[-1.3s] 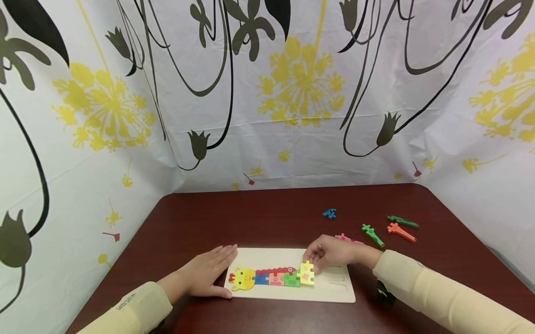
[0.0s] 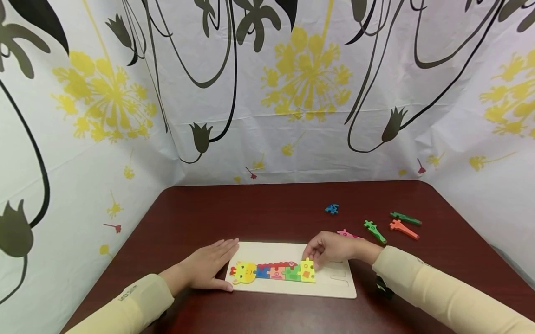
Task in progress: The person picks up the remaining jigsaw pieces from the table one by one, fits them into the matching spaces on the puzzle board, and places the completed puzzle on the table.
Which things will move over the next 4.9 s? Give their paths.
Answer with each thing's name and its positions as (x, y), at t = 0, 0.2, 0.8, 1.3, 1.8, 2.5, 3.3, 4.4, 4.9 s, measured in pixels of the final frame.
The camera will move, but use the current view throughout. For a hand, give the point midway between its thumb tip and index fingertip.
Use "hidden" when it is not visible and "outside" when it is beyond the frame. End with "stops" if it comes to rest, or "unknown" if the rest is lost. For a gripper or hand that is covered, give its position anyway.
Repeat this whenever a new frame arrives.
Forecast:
right hand: (313, 265) (312, 265) (312, 266) (312, 265) (316, 251) (328, 222) (341, 204) (342, 206) (339, 208)

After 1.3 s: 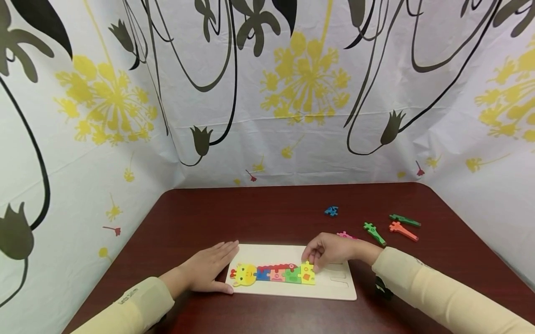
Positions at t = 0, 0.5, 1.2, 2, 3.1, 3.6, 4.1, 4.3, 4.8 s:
right hand: (312, 266) (316, 252) (328, 223) (340, 206) (342, 208) (339, 210) stops

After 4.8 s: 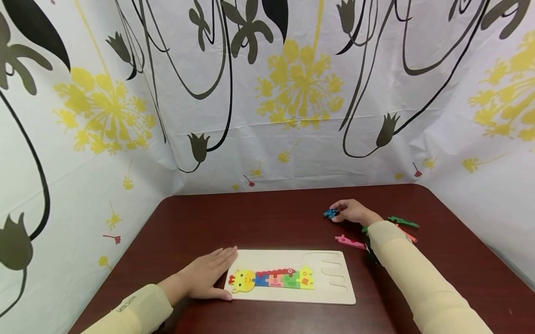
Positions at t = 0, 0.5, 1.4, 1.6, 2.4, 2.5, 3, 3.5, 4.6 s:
small blue jigsaw piece: (331, 213) (331, 209) (326, 207) (324, 209) (318, 220) (317, 223) (313, 233) (309, 243) (306, 257)
right hand: (336, 215) (336, 210) (331, 208) (329, 210) (324, 221) (323, 223) (319, 233) (314, 244) (311, 257)

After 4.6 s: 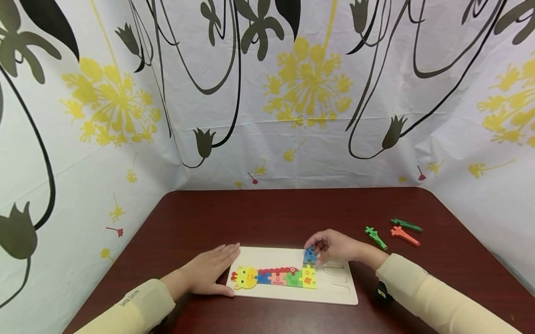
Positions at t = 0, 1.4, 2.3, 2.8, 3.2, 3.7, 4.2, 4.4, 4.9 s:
right hand: (315, 257) (314, 261) (313, 263) (313, 263) (314, 261) (318, 248) (327, 236) (332, 232) (352, 228)

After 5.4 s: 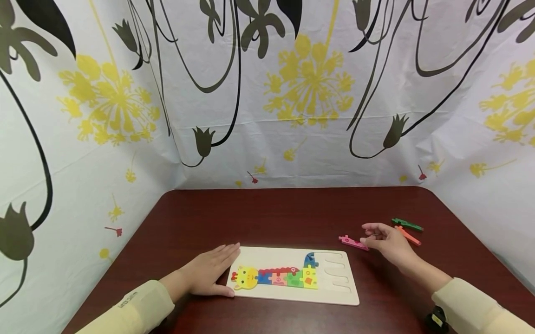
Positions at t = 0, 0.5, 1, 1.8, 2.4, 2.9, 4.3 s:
right hand: (365, 234) (368, 244) (370, 247) (370, 249) (370, 251) (370, 250) (361, 254)

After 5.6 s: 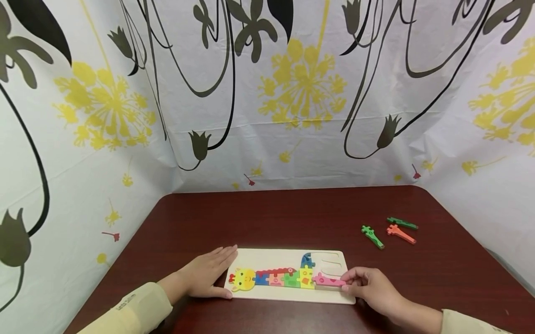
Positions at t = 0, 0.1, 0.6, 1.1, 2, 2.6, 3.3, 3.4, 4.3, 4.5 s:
right hand: (345, 286) (345, 287) (344, 288) (344, 289) (344, 290) (344, 292) (345, 292) (345, 292) (352, 262) (363, 245)

